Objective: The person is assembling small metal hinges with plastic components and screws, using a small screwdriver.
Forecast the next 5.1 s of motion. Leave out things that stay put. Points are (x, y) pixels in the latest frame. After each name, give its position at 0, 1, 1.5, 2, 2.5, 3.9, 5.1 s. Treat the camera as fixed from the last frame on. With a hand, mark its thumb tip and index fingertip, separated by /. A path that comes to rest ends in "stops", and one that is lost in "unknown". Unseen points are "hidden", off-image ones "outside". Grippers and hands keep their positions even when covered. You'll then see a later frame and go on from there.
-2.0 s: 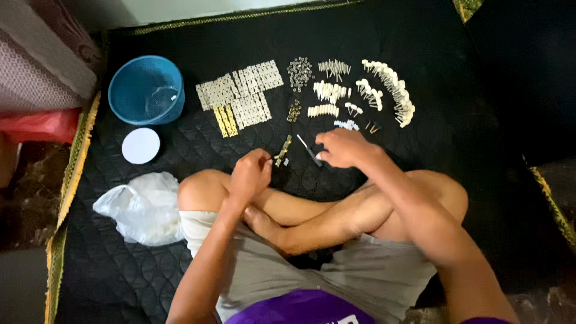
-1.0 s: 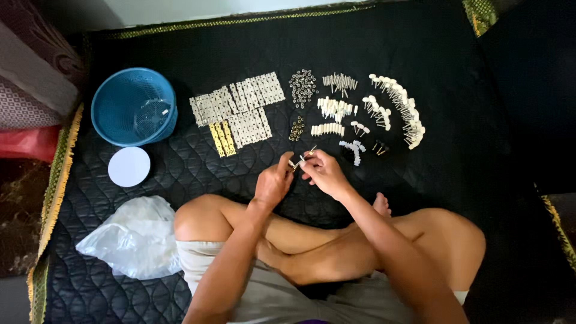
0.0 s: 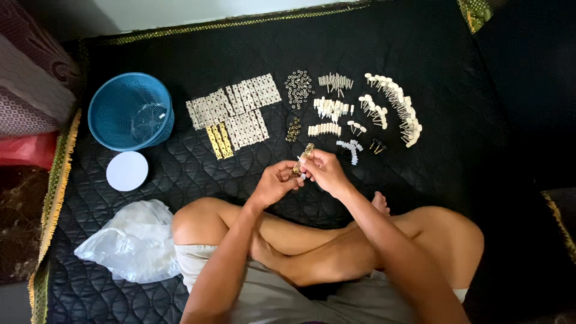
gold metal hinge plate: (303, 160) (283, 157) (286, 157) (288, 159) (290, 158) (282, 158) (283, 164)
left hand: (303, 180)/(300, 163) (283, 162)/(293, 159) (284, 163)/(294, 160) (285, 162)/(294, 163) (290, 168)/(295, 168) (282, 159)/(289, 159) (281, 158)/(287, 157)
right hand: (302, 159)/(303, 163) (296, 167)/(292, 162) (297, 168)/(294, 167) (297, 168)/(294, 168) (297, 169)/(292, 168) (297, 168)/(293, 161) (297, 171)/(292, 166)

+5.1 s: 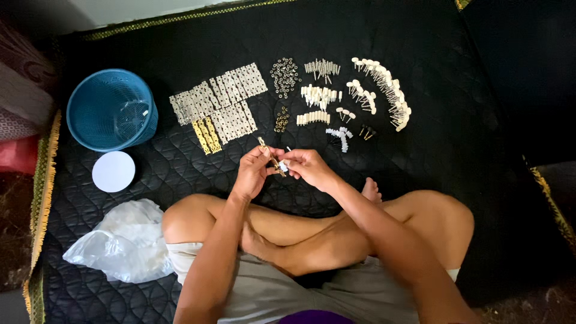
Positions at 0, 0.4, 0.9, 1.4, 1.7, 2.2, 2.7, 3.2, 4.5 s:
gold metal hinge plate: (271, 157) (268, 158) (267, 154) (270, 153) (278, 162) (289, 179) (283, 176) (280, 176) (280, 181)
left hand: (268, 151)/(274, 150) (264, 150)/(269, 153) (263, 147)/(269, 147) (266, 148)/(273, 141) (256, 144)/(275, 151) (295, 175)/(292, 160) (289, 171)/(290, 161) (286, 171)/(286, 162) (287, 169)/(285, 166)
right hand: (286, 163)/(280, 158) (283, 162)/(278, 158) (287, 157)/(282, 155) (286, 162)/(282, 154) (293, 150)/(286, 147) (287, 159)/(283, 155) (287, 157)/(283, 148) (290, 157)/(283, 149) (287, 161)/(283, 156)

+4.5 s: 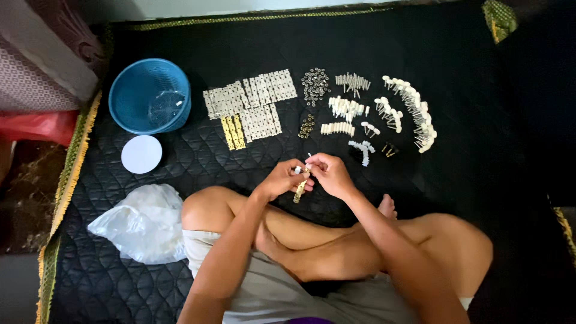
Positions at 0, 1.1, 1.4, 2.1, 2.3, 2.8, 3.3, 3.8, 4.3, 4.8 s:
gold metal hinge plate: (301, 184) (294, 166) (296, 165) (298, 164) (296, 164) (298, 160) (292, 155) stops
small black screwdriver: (311, 156) (321, 172) stops
white plastic post: (309, 167) (349, 138) (405, 106) (382, 107) (377, 107) (366, 108) hidden hidden hidden hidden
left hand: (310, 174)/(308, 171) (298, 162)/(298, 151) (297, 166)/(300, 152) (295, 167)/(302, 150) (294, 167)/(301, 150) (295, 160)/(303, 147) (284, 148)/(294, 141) stops
right hand: (310, 167)/(306, 161) (350, 138)/(344, 131) (406, 109)/(400, 100) (379, 141)/(376, 141) (372, 144)/(368, 143) (370, 109)/(365, 110) (354, 111)/(353, 107) (353, 111)/(354, 102) stops

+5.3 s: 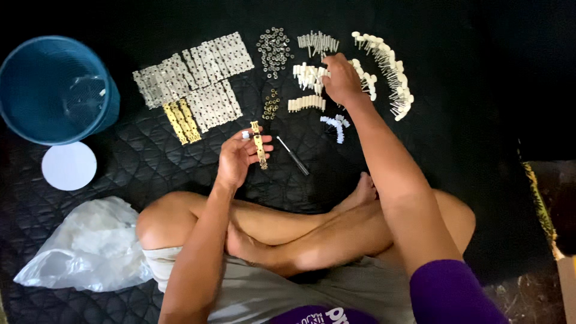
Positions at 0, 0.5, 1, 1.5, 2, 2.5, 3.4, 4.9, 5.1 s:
gold metal hinge plate: (259, 145) (260, 146) (258, 146) (262, 141) (271, 136) (272, 143) (255, 136) (258, 146) (259, 146)
peg with pale blue-white knob: hidden hidden (333, 123) (303, 134) (288, 127) (276, 133) (268, 138) (269, 148) (269, 148)
left hand: (250, 140)/(263, 129) (247, 141)/(263, 129) (246, 137)/(258, 128) (254, 136)/(254, 131) (262, 145)/(255, 143) (278, 153)/(277, 142) (263, 143)/(265, 135) (260, 144)/(266, 143) (262, 146)/(266, 143)
right hand: (324, 76)/(325, 62) (332, 125)/(331, 119) (332, 129)/(331, 122) (302, 135)/(301, 137) (289, 124)/(287, 122) (276, 131)/(273, 129) (271, 142)/(266, 132) (270, 147)/(263, 145) (270, 148)/(265, 144)

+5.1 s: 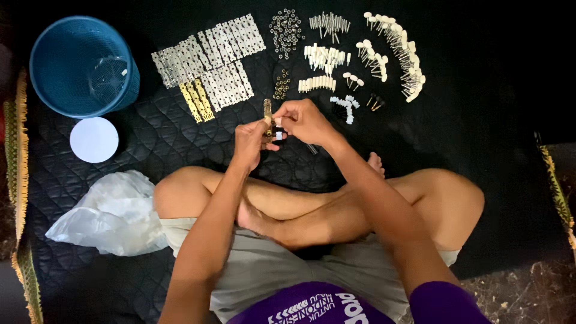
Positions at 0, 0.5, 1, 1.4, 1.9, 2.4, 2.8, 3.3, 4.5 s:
left hand: (271, 121)/(276, 119) (267, 116)/(270, 111) (265, 117)/(267, 110) (267, 117)/(270, 111) (258, 114)/(271, 113) (264, 118)/(272, 118) (263, 119)/(269, 122) (264, 118)/(269, 117) (264, 113)/(267, 112)
right hand: (278, 121)/(274, 118) (276, 120)/(270, 118) (274, 119)/(273, 121) (275, 117)/(273, 126) (274, 119)/(268, 110) (274, 119)/(267, 115) (275, 124)/(268, 117) (275, 121)/(279, 128) (347, 73)/(344, 71)

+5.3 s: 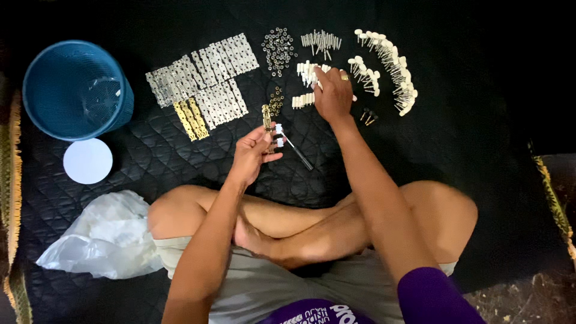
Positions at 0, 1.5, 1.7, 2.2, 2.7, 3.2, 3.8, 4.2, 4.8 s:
gold metal hinge plate: (268, 128) (263, 128) (262, 128) (256, 128) (258, 129) (259, 131) (264, 144) (257, 134) (258, 133)
peg with pale blue-white knob: (279, 129) (274, 129) (273, 131) (267, 130) (268, 132) (270, 133) (273, 146) (266, 136) (267, 135)
white plastic post: hidden (309, 84) (308, 84) (265, 119) (264, 122) (264, 125) hidden hidden hidden
left hand: (270, 135)/(274, 124) (265, 138)/(267, 124) (265, 137)/(266, 124) (259, 136)/(254, 120) (260, 137)/(258, 123) (260, 139)/(252, 127) (267, 151)/(264, 139) (260, 143)/(255, 132) (261, 142)/(256, 130)
right hand: (315, 87)/(316, 67) (305, 89)/(308, 80) (302, 85)/(307, 80) (263, 119)/(261, 114) (260, 125)/(259, 123) (261, 130)/(260, 127) (268, 139)/(266, 136) (285, 115)/(282, 113) (278, 120)/(276, 117)

